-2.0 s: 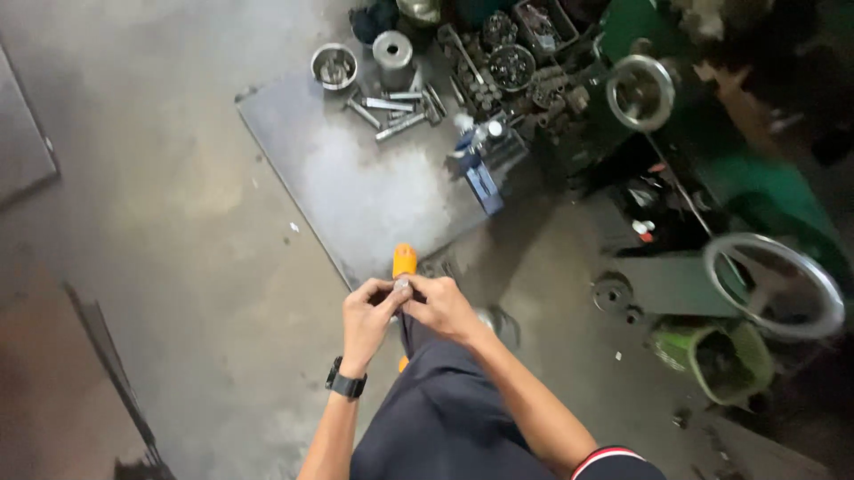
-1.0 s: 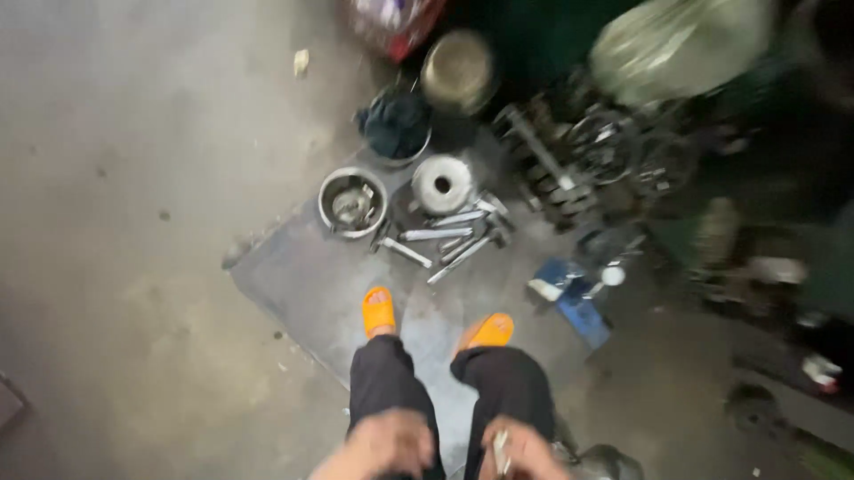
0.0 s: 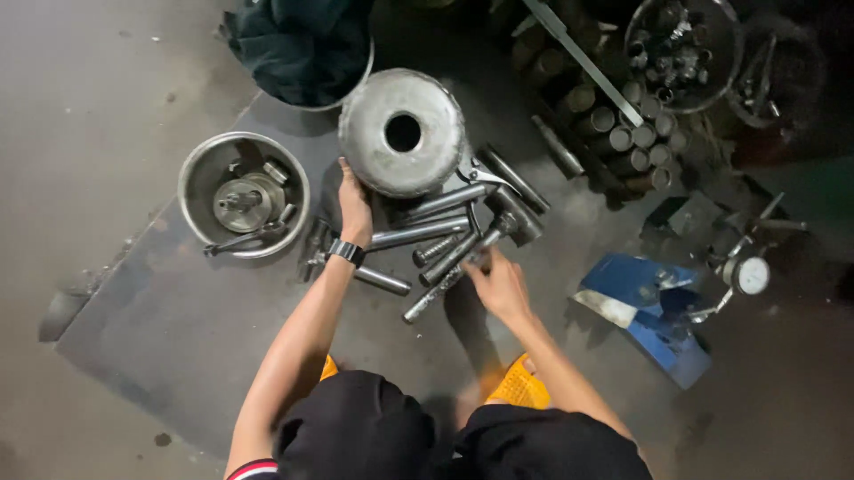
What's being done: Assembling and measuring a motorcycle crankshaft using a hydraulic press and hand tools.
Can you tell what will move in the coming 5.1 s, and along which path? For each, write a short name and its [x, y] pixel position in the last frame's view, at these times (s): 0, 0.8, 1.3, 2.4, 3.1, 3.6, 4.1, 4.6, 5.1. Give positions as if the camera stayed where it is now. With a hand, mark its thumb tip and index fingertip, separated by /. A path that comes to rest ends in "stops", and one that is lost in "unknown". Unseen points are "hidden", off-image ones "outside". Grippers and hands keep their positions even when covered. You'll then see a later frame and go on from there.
short steel crank pin: [480, 260] [457, 289] [499, 288] hidden [495, 287] stops
large welded steel cylinder stand: [402, 133] [423, 168] stops
crankshaft half with round flywheel: [244, 204] [244, 204] [244, 204] [393, 252] [407, 182] [416, 183] [421, 183] [414, 181] [403, 184]
thin metal rod: hidden hidden hidden hidden hidden hidden [605, 212] [530, 212] [405, 225]
left hand: [340, 162]/[363, 150] [359, 190]/[373, 167] [347, 242]/[341, 223] [372, 285]/[369, 250] [389, 222]/[361, 145] [424, 218]/[414, 142] [430, 219]/[408, 139] [426, 222]/[401, 143] [417, 240]/[426, 221]
right hand: [469, 262]/[476, 254] [454, 294]/[455, 272] [493, 297]/[499, 274] [447, 250]/[392, 235] [416, 217]/[412, 144] [567, 215]/[575, 208] [622, 204]/[622, 209] [530, 225]/[531, 219] [431, 244]/[437, 235]

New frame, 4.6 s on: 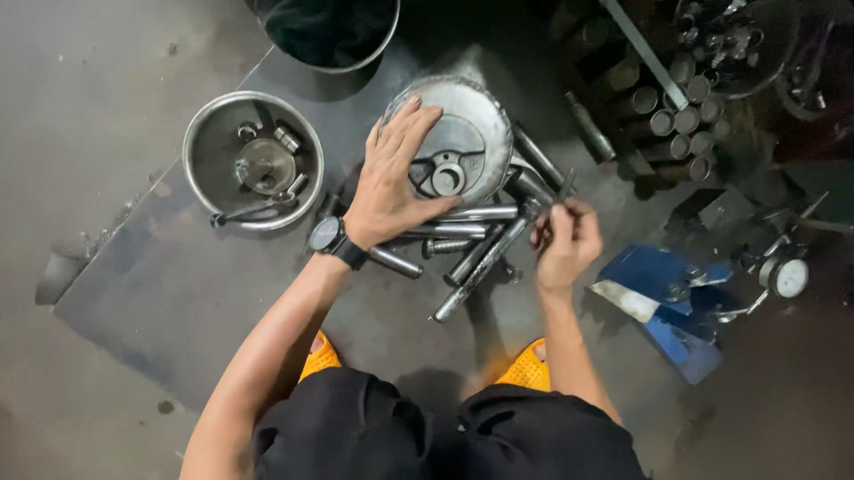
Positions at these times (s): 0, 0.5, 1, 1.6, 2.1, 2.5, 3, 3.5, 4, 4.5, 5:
thin metal rod: [560, 197] [435, 205] [408, 145] [446, 131] [445, 128] [446, 127] [445, 133] [447, 133] [411, 176] [378, 214] [506, 228]
thick threaded steel bolt: [446, 247] [446, 247] [428, 259] [443, 275] [427, 294] [428, 293] [464, 265] [446, 281] [462, 131] [427, 265] [429, 280]
left hand: [452, 202]/[434, 113] [449, 222]/[461, 202] [408, 156]/[409, 137] [449, 150]/[447, 135] [448, 148]/[445, 134] [450, 148]/[444, 133] [450, 154]/[441, 139] [447, 153]/[443, 138] [435, 165]/[442, 139] [391, 223]/[376, 214] [485, 262]/[496, 231]
right hand: [559, 210]/[560, 205] [460, 226]/[467, 217] [442, 263]/[434, 245] [437, 282]/[437, 264] [417, 301]/[417, 287] [418, 299]/[420, 285] [458, 271]/[457, 253] [439, 289]/[439, 265] [440, 148]/[462, 126] [419, 271]/[439, 268] [537, 222]/[522, 219]

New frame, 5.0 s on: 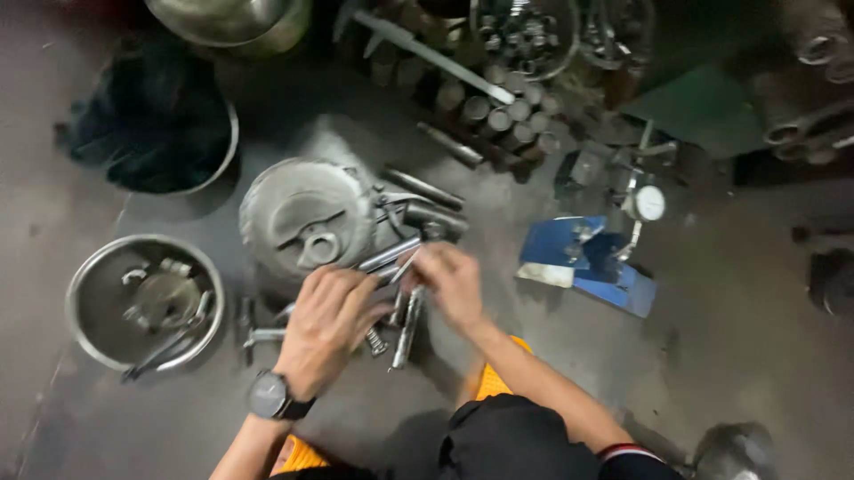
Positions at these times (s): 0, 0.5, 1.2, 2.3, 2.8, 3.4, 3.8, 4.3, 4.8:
short steel crank pin: [440, 298] [440, 298] [440, 298] [400, 292] [390, 289] [343, 223] [342, 221] [370, 218] [404, 272]
thin metal rod: [404, 267] [539, 170] hidden hidden hidden hidden hidden hidden hidden
left hand: [381, 313]/[374, 284] [303, 335]/[294, 309] [307, 322]/[297, 299] [355, 309]/[323, 270] [342, 282]/[315, 255] [338, 266]/[282, 201] [339, 263]/[282, 200] [331, 264]/[279, 203] [329, 262]/[277, 184]
right hand: [428, 250]/[416, 252] [550, 169]/[556, 165] [435, 308]/[441, 286] [402, 305]/[406, 281] [385, 308]/[370, 275] [346, 234]/[318, 206] [346, 227]/[316, 201] [350, 232]/[342, 201] [390, 284]/[403, 253]

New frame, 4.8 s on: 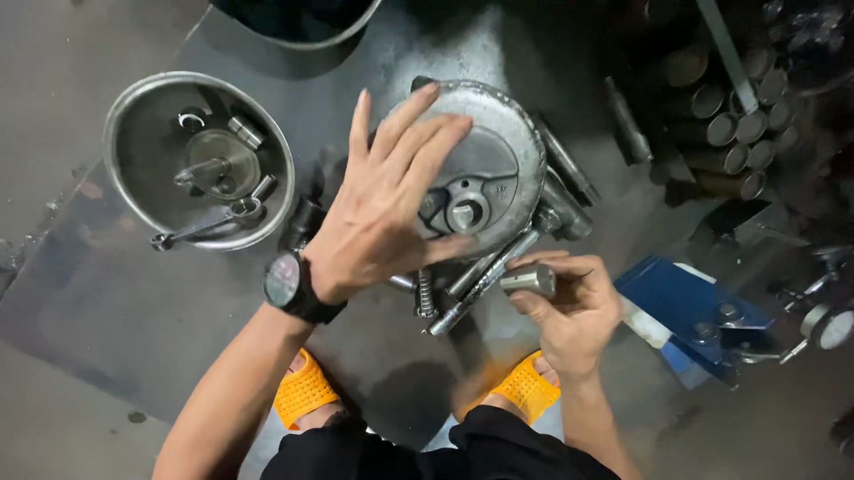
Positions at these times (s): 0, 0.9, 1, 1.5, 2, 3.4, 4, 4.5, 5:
short steel crank pin: [528, 280] [518, 292] [518, 289] [508, 278] [507, 280] [477, 251] stops
left hand: [462, 242]/[463, 124] [461, 236]/[469, 108] [461, 235]/[470, 107] [463, 237]/[467, 112] [469, 234]/[461, 95] [458, 263]/[461, 242] [459, 266]/[459, 241] [460, 262]/[461, 238] [462, 271]/[461, 237]
right hand: [515, 296]/[551, 269] [504, 309]/[535, 282] [505, 306]/[535, 279] [507, 296]/[528, 263] [506, 297]/[524, 266] [474, 268]/[501, 244] [476, 274]/[503, 246] stops

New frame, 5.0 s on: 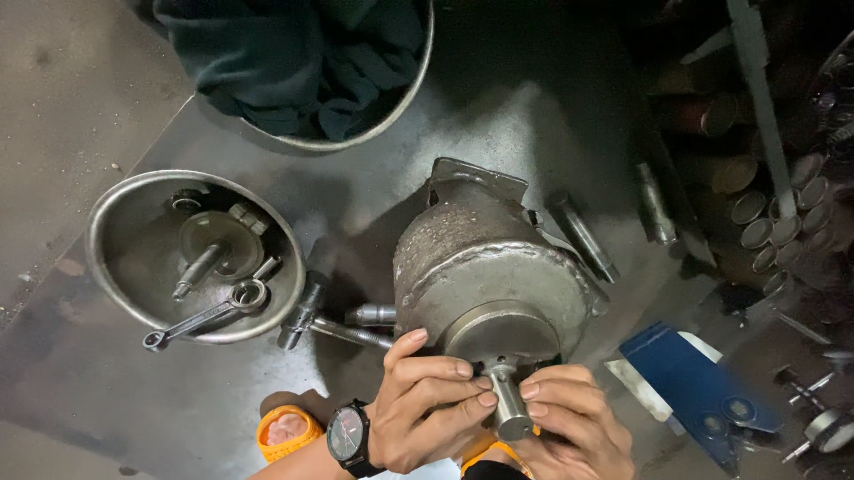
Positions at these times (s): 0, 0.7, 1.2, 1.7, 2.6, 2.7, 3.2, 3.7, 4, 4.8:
short steel crank pin: [508, 404] [509, 404] [510, 403] [508, 409] [504, 392] [503, 391] [503, 384] [503, 385] [498, 392] [497, 399]
crankshaft half with round flywheel: [500, 343] [501, 342] [502, 342] [500, 344] [497, 338] [497, 334] [498, 344] [507, 354] [501, 367] [494, 380]
large steel hammer: [548, 394] [548, 394] [548, 394] [548, 394] [548, 394] [548, 394] [548, 394] [548, 394] [548, 394] outside
left hand: [486, 411]/[491, 393] [494, 412]/[492, 395] [495, 415]/[491, 396] [494, 415]/[489, 401] [483, 401]/[485, 389] [482, 400]/[482, 388] [476, 384]/[479, 385] [480, 386]/[505, 380] [486, 385]/[504, 380] [486, 394]/[499, 389]
right hand: [501, 424]/[536, 405] [488, 423]/[535, 407] [490, 430]/[533, 407] [488, 426]/[534, 409] [494, 415]/[534, 394] [495, 405]/[534, 391] [494, 391]/[528, 392] [502, 397]/[539, 397] [541, 325]/[559, 321] [614, 444]/[588, 430]

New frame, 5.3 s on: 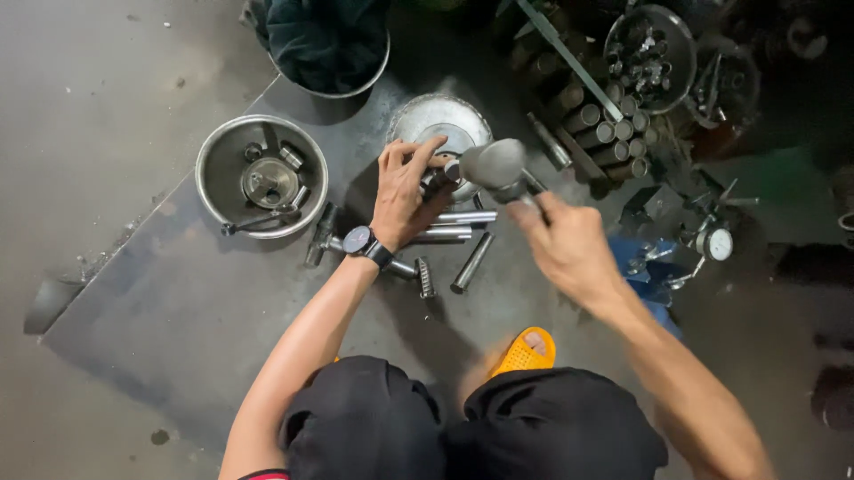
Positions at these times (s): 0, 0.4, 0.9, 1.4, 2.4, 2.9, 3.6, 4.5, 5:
short steel crank pin: [451, 172] [460, 158] [471, 140] [470, 147] [474, 148] [476, 150] [476, 154] [470, 158] [470, 158]
large steel hammer: [520, 197] [501, 201] [575, 239] [536, 161] [747, 202] [749, 232] [571, 242] [517, 268] [517, 268]
dark green cloth: [323, 43] [323, 43] [323, 43] [323, 43] [323, 43] [323, 43] [323, 43] [333, 21] hidden
left hand: [448, 197]/[441, 142] [446, 194]/[441, 142] [479, 163]/[467, 119] [472, 164]/[471, 133] [474, 167]/[473, 133] [475, 166]/[475, 132] [476, 170]/[477, 139] [329, 73]/[308, 38] unknown
right hand: [512, 213]/[533, 222] [505, 214]/[518, 207] [570, 231]/[550, 246] [524, 163]/[517, 184] [668, 165]/[643, 171] [608, 173]/[605, 190] [561, 237]/[567, 246] [499, 243]/[499, 230] [539, 215]/[532, 206]

